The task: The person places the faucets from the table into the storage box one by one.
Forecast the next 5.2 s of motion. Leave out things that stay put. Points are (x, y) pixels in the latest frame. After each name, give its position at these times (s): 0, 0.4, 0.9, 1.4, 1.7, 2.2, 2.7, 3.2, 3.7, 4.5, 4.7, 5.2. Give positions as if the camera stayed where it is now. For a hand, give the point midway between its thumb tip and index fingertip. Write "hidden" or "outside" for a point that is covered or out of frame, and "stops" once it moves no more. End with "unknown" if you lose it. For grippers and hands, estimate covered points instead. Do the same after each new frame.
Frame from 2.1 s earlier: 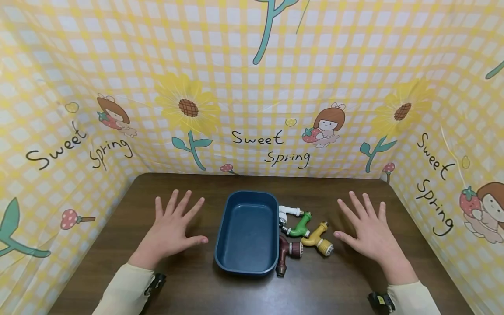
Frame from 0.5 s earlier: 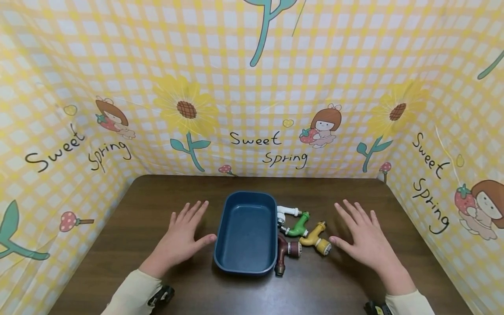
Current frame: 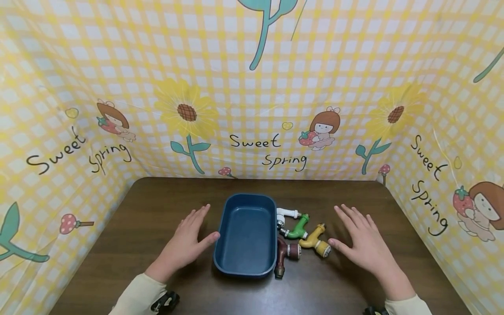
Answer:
left hand: (207, 218) (207, 216) (209, 216) (211, 217) (212, 219) (214, 221) (214, 224) stops
right hand: (322, 222) (322, 224) (319, 226) (317, 228) (316, 230) (315, 233) (313, 236) (313, 239) (312, 243) (312, 247) (313, 246) (316, 242)

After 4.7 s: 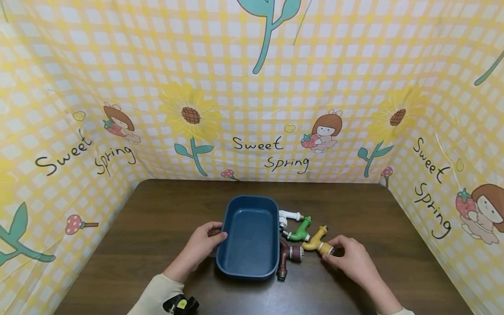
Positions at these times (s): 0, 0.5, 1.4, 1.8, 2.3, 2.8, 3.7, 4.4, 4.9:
yellow faucet: (317, 242) (318, 239) (319, 232) (316, 228) (310, 222) (303, 217) (284, 207) (272, 205) (263, 206)
right hand: (316, 248) (319, 244) (320, 237) (316, 231) (312, 226) (304, 221) (286, 211) (275, 207) (266, 207)

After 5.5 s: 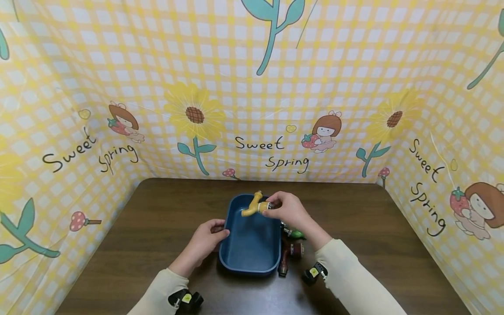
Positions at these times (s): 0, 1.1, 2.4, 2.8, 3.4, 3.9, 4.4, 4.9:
yellow faucet: (255, 207) (246, 210) (243, 217) (242, 218) stops
right hand: (257, 206) (246, 209) (241, 216) stops

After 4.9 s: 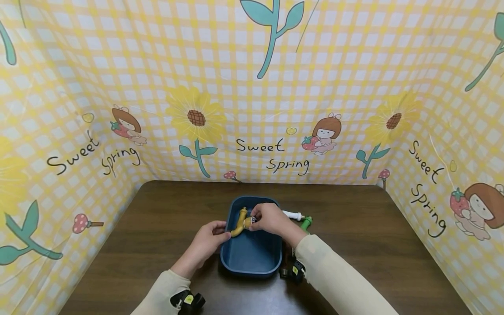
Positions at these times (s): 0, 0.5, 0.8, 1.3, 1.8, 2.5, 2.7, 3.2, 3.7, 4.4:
right hand: (242, 222) (242, 222) (243, 223) (244, 225) (245, 222) (250, 218) (252, 217) (258, 216) (264, 216) (271, 219)

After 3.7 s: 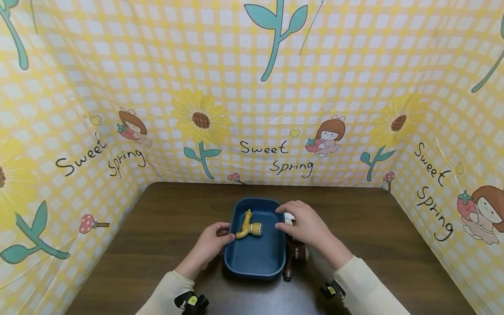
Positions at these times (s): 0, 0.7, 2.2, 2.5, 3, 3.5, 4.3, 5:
right hand: (267, 217) (274, 221) (291, 233) (292, 235) (294, 240) (293, 244) (293, 248) (292, 250)

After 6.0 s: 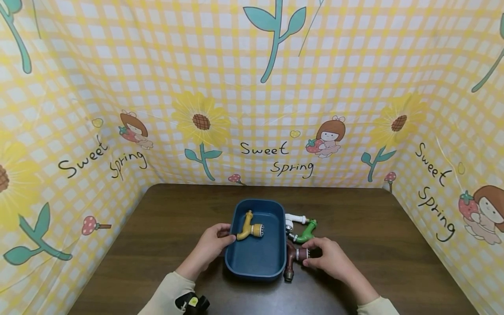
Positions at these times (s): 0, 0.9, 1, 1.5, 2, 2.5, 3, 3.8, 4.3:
dark red-brown faucet: (294, 255) (295, 253) (295, 252) (297, 249) (299, 246) (300, 242) (300, 238) (295, 233) (289, 229)
right hand: (293, 252) (295, 250) (296, 250) (298, 248) (300, 246) (303, 242) (303, 238) (298, 233) (292, 229)

